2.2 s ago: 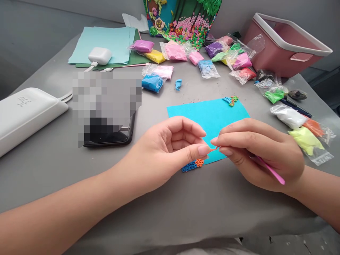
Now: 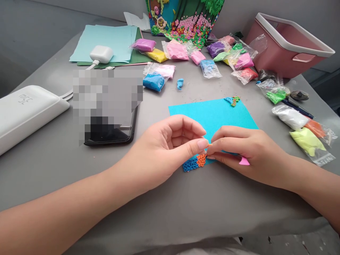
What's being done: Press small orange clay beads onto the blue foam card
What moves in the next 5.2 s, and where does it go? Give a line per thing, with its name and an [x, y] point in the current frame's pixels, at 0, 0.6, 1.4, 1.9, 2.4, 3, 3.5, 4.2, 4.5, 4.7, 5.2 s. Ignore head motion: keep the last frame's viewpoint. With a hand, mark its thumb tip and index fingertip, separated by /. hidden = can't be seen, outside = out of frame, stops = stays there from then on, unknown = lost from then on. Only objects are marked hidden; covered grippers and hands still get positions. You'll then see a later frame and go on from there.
pink clay sculpting tool: [240, 158] [245, 144] [239, 141] [247, 128] [260, 167] [259, 162] [254, 144] [251, 151] [252, 150] [250, 148] [254, 145]
small piece of orange clay: [209, 145] [211, 146] [212, 147] [211, 147] [214, 149] [217, 152] [209, 135] [208, 135] [207, 134] [206, 133] [203, 131]
left hand: [212, 152]/[203, 139] [216, 150]/[205, 139] [217, 142]/[207, 141] [217, 146]/[205, 141] [217, 159]/[206, 146] [219, 165]/[213, 146] [216, 139]/[214, 135] [216, 138]/[211, 135] [213, 132]/[212, 134] [217, 135]/[212, 134] [213, 128]/[209, 130]
right hand: [218, 154]/[209, 158] [239, 125]/[229, 156] [226, 125]/[225, 153] [250, 95]/[235, 133] [221, 156]/[209, 153] [225, 149]/[221, 159] [218, 141]/[227, 145] [218, 150]/[218, 154] [225, 140]/[229, 152] [219, 144]/[223, 149] [222, 137]/[222, 142]

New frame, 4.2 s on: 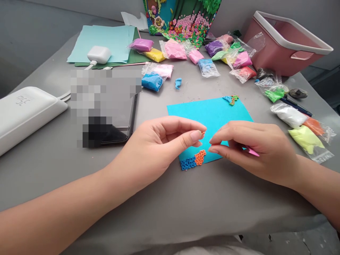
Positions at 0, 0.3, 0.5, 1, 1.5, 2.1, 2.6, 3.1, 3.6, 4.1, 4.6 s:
pink clay sculpting tool: [247, 149] [248, 148] [246, 146] [250, 143] [255, 139] [240, 152] [224, 161] [229, 161] [265, 163] [233, 141] [229, 148]
small piece of orange clay: [203, 133] [202, 132] [202, 131] [199, 130] [202, 134] [197, 130] [195, 132] [195, 132] [195, 133] stops
left hand: [212, 136]/[207, 134] [209, 131]/[208, 132] [212, 133]/[208, 132] [208, 127]/[205, 129] [214, 130]/[208, 135] [202, 124]/[199, 131] [201, 125]/[196, 132] [200, 125]/[197, 131] [207, 127]/[200, 133] [203, 126]/[198, 132] [203, 127]/[199, 132]
right hand: [214, 148]/[214, 153] [221, 139]/[226, 150] [215, 143]/[220, 147] [218, 136]/[218, 141] [221, 135]/[209, 134] [207, 153]/[212, 157] [206, 161]/[193, 166] [216, 162]/[198, 172] [233, 149]/[207, 154] [219, 138]/[224, 154] [220, 145]/[220, 163]

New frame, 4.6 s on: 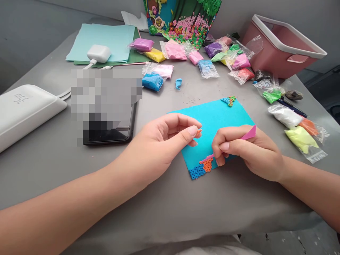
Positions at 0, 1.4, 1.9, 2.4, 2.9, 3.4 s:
pink clay sculpting tool: [229, 147] [254, 121] [293, 117] [273, 140] [283, 123] [248, 130]
blue foam card: [214, 132] [231, 133] [218, 137] stops
small piece of orange clay: [200, 131] [208, 116] [222, 138] [214, 130] [208, 125] [201, 122]
left hand: [205, 126]/[200, 131] [222, 113]/[205, 105] [243, 144]/[218, 132] [242, 157]/[209, 126] [218, 120]/[209, 124] [207, 118]/[201, 121]
right hand: [221, 144]/[221, 161] [241, 153]/[231, 125] [239, 151]/[247, 143] [239, 150]/[227, 150] [256, 123]/[254, 144] [225, 141]/[219, 146]

